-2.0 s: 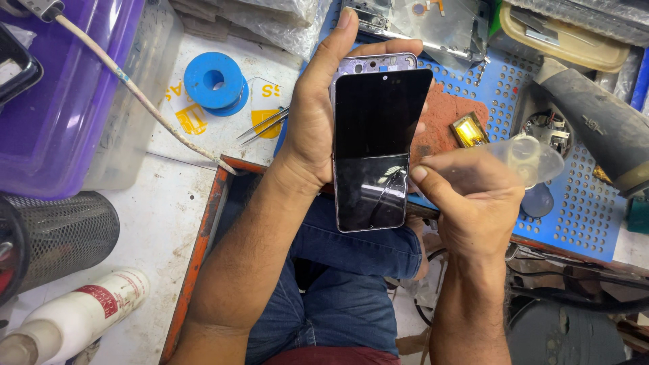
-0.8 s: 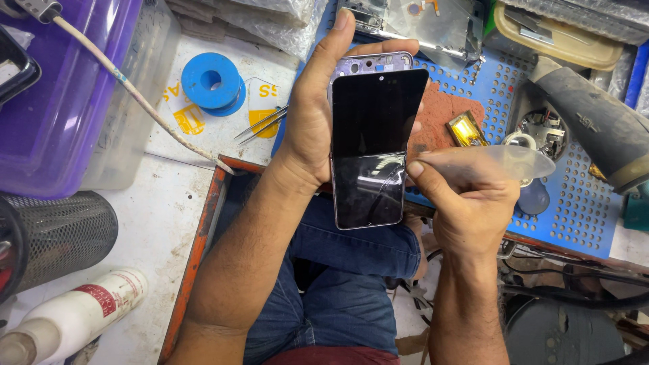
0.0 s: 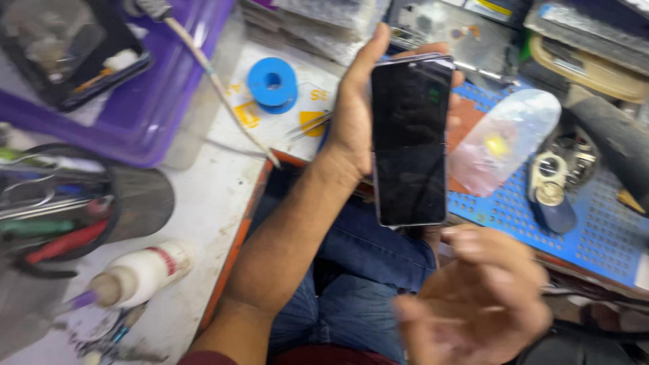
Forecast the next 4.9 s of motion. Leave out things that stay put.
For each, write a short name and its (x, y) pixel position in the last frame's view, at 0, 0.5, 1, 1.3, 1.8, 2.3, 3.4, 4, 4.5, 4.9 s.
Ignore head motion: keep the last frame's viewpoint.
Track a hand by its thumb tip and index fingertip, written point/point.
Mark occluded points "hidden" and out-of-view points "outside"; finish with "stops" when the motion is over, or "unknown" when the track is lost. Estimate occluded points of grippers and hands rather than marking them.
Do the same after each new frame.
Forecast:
foldable phone with cracked screen: (411, 142) (406, 136) (410, 131) (412, 129) (414, 130) (413, 130) (397, 146) (396, 149) (394, 142) (390, 143)
translucent plastic pry sheet: (503, 142) (494, 131) (505, 125) (498, 130) (504, 129) (520, 119) (458, 154) (457, 159) (470, 144) (474, 141)
white squeeze bottle with purple nozzle: (142, 275) (127, 294) (554, 219) (588, 215) (572, 209) (577, 208) (539, 205) (571, 214) (293, 281) (154, 267)
left hand: (374, 29)/(444, 48) (368, 24)/(437, 43) (369, 21)/(443, 36) (371, 21)/(444, 36) (372, 23)/(446, 39) (372, 22)/(448, 37) (361, 21)/(421, 60) (361, 28)/(420, 60) (356, 21)/(418, 47) (348, 29)/(413, 51)
right hand: (391, 287)/(507, 255) (152, 312)/(138, 262) (505, 234)/(573, 198) (555, 228)/(601, 193) (552, 222)/(576, 191) (553, 225)/(585, 195) (531, 219)/(542, 196) (546, 224)/(579, 204) (279, 318)/(325, 224) (156, 297)/(169, 228)

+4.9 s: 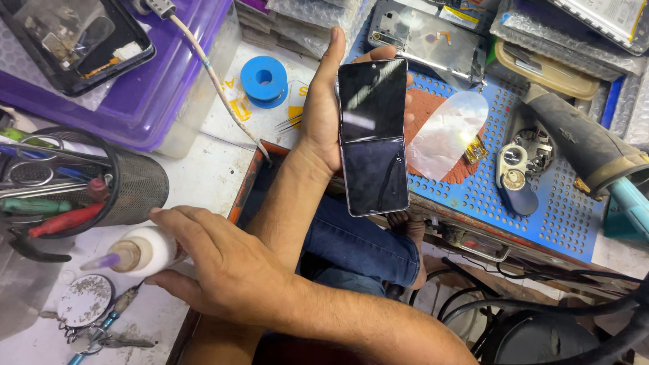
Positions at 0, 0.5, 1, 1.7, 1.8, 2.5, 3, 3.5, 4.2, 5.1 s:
translucent plastic pry sheet: (448, 135) (449, 138) (469, 141) (470, 145) (474, 151) stops
white squeeze bottle with purple nozzle: (148, 251) (185, 223) stops
left hand: (332, 32)/(392, 53) (329, 35)/(391, 58) (333, 38)/(392, 68) (331, 39)/(395, 67) (332, 38)/(393, 68) (329, 40)/(394, 61) (327, 37)/(391, 59) (328, 42)/(393, 63) (338, 34)/(397, 67) (334, 34)/(399, 65)
right hand: (149, 283)/(163, 214) (462, 169)/(474, 146) (415, 163)/(421, 155) (412, 167)/(418, 160) (411, 167)/(418, 163) (411, 167)/(419, 160) (413, 171)/(420, 163) (414, 169)/(421, 163) (412, 165)/(420, 159) (413, 162)/(424, 157)

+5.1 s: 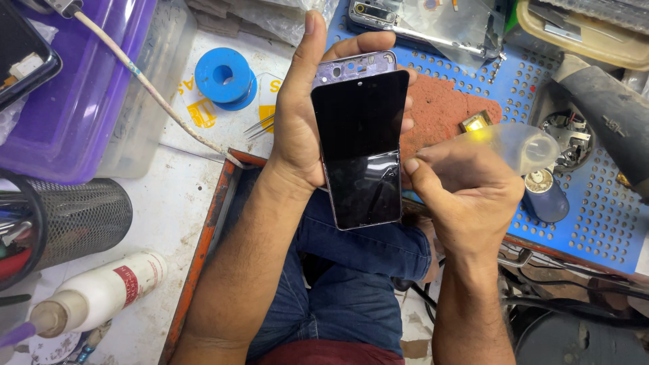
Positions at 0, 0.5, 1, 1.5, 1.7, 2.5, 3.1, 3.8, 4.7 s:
foldable phone with cracked screen: (360, 147) (360, 145) (360, 144) (359, 144) (360, 143) (357, 146) (348, 154) (353, 167) (355, 218)
translucent plastic pry sheet: (487, 154) (486, 164) (486, 165) (484, 174) (485, 175) (488, 188) (466, 205) (466, 211) (465, 254)
left hand: (301, 13)/(389, 46) (298, 19)/(388, 42) (296, 12)/(385, 36) (294, 21)/(383, 42) (296, 23)/(384, 44) (288, 37)/(386, 64) (268, 63)/(360, 87) (268, 121)/(366, 125) (288, 264)/(400, 213)
right hand: (413, 162)/(426, 157) (415, 160)/(427, 157) (412, 167)/(428, 159) (412, 170)/(424, 161) (412, 166)/(423, 159) (411, 175)/(424, 168) (400, 182)/(413, 177) (404, 188)/(416, 182) (399, 206)/(420, 203)

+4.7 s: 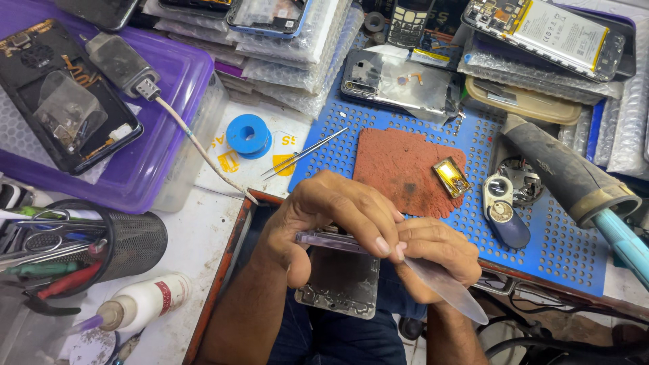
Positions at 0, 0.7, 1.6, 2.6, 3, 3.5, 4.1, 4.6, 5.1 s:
foldable phone with cracked screen: (338, 253) (337, 264) (345, 215) (355, 222) stops
translucent plastic pry sheet: (446, 289) (447, 293) (455, 268) (466, 231) (464, 233) (466, 238) (465, 250) (472, 272) (464, 280)
left hand: (287, 284)/(375, 251) (287, 311)/(376, 265) (266, 172)/(343, 167) (298, 133)/(355, 135) (302, 136)/(357, 139) (302, 136)/(358, 139) (304, 139)/(359, 139) (295, 144)/(366, 150) (294, 149)/(367, 154)
right hand: (389, 247)/(404, 244) (389, 251)/(403, 248) (396, 232)/(413, 226) (404, 232)/(413, 216) (402, 232)/(414, 214) (405, 232)/(416, 220) (404, 230)/(417, 224) (407, 236)/(420, 232) (404, 237)/(419, 233)

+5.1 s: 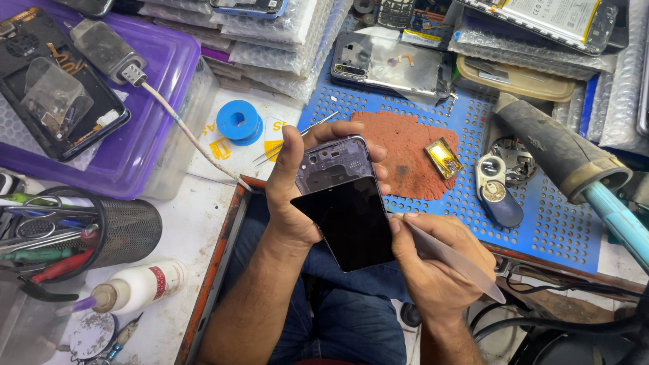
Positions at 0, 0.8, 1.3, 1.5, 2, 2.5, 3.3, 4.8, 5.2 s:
foldable phone with cracked screen: (345, 204) (345, 205) (346, 208) (347, 208) (352, 211) (354, 213) (356, 212) stops
translucent plastic pry sheet: (456, 260) (454, 253) (452, 249) (455, 249) (457, 226) (453, 218) (444, 196) (436, 201) (437, 198)
left hand: (279, 132)/(355, 135) (282, 134)/(355, 138) (287, 132)/(359, 133) (289, 133)/(361, 139) (304, 132)/(374, 138) (309, 126)/(376, 136) (318, 125)/(376, 136) (323, 118)/(379, 130) (326, 117)/(382, 131)
right hand: (396, 219)/(411, 214) (396, 220)/(410, 214) (396, 221)/(407, 214) (397, 221)/(409, 214) (399, 227)/(403, 214) (399, 226)/(403, 214) (399, 223)/(406, 211) (396, 226)/(399, 213) (396, 225)/(398, 212)

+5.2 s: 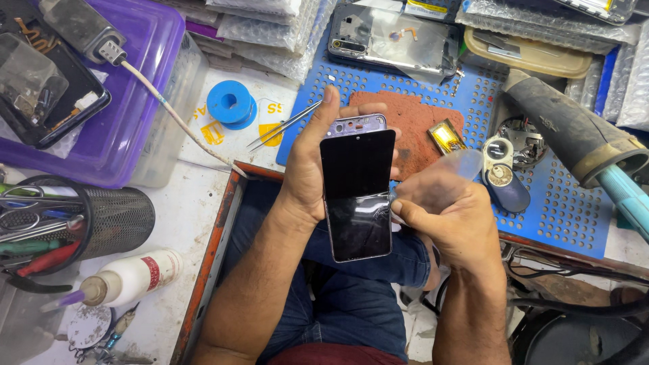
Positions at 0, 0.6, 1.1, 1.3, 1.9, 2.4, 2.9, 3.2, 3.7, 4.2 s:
foldable phone with cracked screen: (357, 191) (358, 192) (356, 191) (358, 191) (357, 191) (350, 184) (342, 171) (334, 160) (320, 157) (315, 163)
translucent plastic pry sheet: (439, 179) (439, 175) (437, 184) (439, 176) (436, 181) (428, 170) (408, 134) (389, 114) (366, 107) (358, 113)
white squeeze bottle with purple nozzle: (132, 278) (132, 278) (132, 278) (132, 278) (132, 278) (132, 278) (132, 278) (132, 272) (427, 123) (473, 96)
left hand: (323, 93)/(382, 109) (325, 92)/(383, 109) (322, 94)/(382, 111) (326, 91)/(383, 109) (322, 91)/(382, 109) (299, 86)/(362, 94) (263, 80)/(315, 82) (251, 84)/(299, 82) (225, 90)/(275, 75) (220, 96)/(277, 88)
right hand: (396, 208)/(399, 195) (398, 205)/(403, 183) (395, 209)/(398, 192) (398, 204)/(404, 179) (400, 208)/(405, 183) (471, 177)/(506, 139) (150, 346)/(167, 253) (134, 311)/(126, 256) (407, 166)/(442, 111) (510, 133)/(465, 112)

